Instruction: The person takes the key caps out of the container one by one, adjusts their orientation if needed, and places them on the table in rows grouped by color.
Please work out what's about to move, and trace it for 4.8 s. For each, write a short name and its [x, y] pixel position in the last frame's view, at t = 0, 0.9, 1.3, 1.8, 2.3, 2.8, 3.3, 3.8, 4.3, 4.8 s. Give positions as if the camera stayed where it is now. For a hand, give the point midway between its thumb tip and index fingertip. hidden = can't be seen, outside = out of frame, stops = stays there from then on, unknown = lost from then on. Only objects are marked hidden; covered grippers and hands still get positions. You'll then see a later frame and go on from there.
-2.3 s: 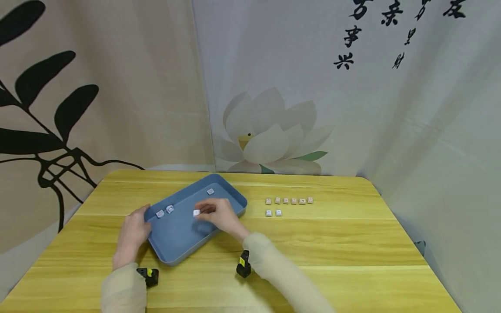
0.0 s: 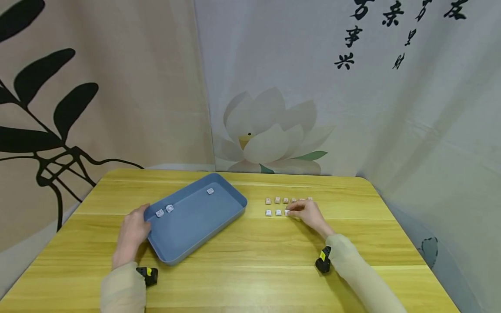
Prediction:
right hand: [282, 211] [284, 206] [283, 209] [283, 208] [277, 193] [228, 185] [206, 190] [204, 195] stops

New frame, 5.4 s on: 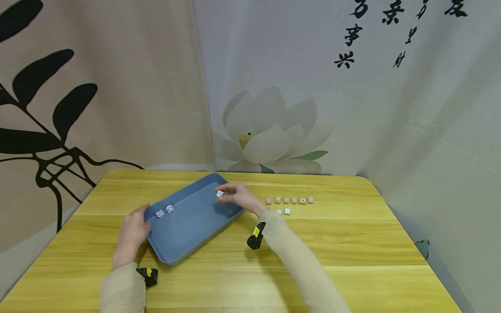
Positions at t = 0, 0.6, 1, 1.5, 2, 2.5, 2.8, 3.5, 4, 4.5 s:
white keycap: [220, 194] [237, 194] [259, 196] [281, 199] [295, 205] [300, 210] [297, 212] stops
right hand: [214, 193] [231, 194] [253, 197] [274, 200] [290, 204] [295, 210] [292, 211] [291, 210] [292, 208] [266, 190]

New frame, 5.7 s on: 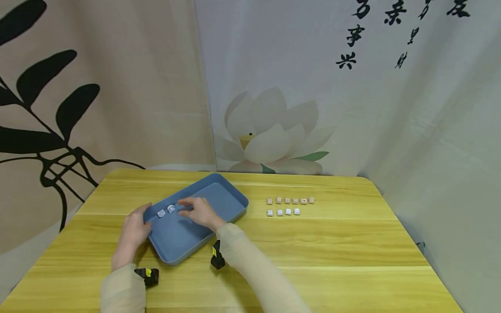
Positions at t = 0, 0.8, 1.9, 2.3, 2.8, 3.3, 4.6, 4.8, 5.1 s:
white keycap: [171, 209] [172, 211] [190, 208] [207, 203] [241, 198] [275, 195] [305, 210] stops
right hand: [173, 207] [163, 215] [184, 208] [200, 204] [234, 199] [267, 195] [300, 210] stops

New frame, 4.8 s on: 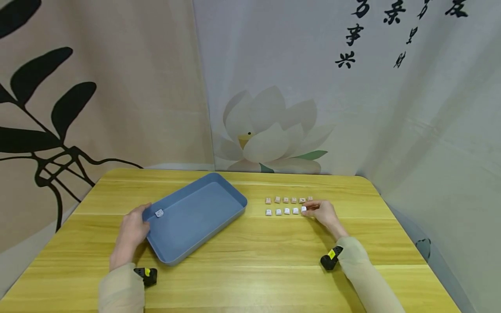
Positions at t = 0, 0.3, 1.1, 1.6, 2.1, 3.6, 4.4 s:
white keycap: [159, 213] [159, 213] [159, 213] [159, 213] [159, 213] [182, 214] [207, 203]
right hand: [298, 209] [299, 210] [276, 182] [197, 193] [156, 217] [175, 214] [201, 204]

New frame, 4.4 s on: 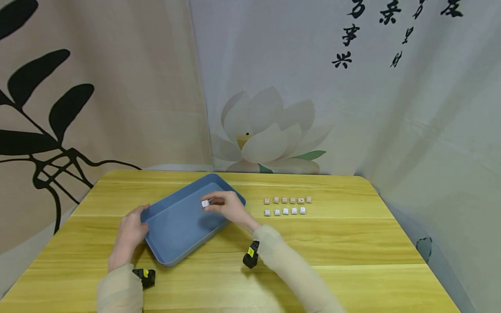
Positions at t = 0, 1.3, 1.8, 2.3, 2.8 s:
white keycap: [205, 203] [262, 199] [280, 198] [299, 200] [312, 204]
right hand: [199, 205] [256, 198] [272, 197] [292, 200] [305, 204]

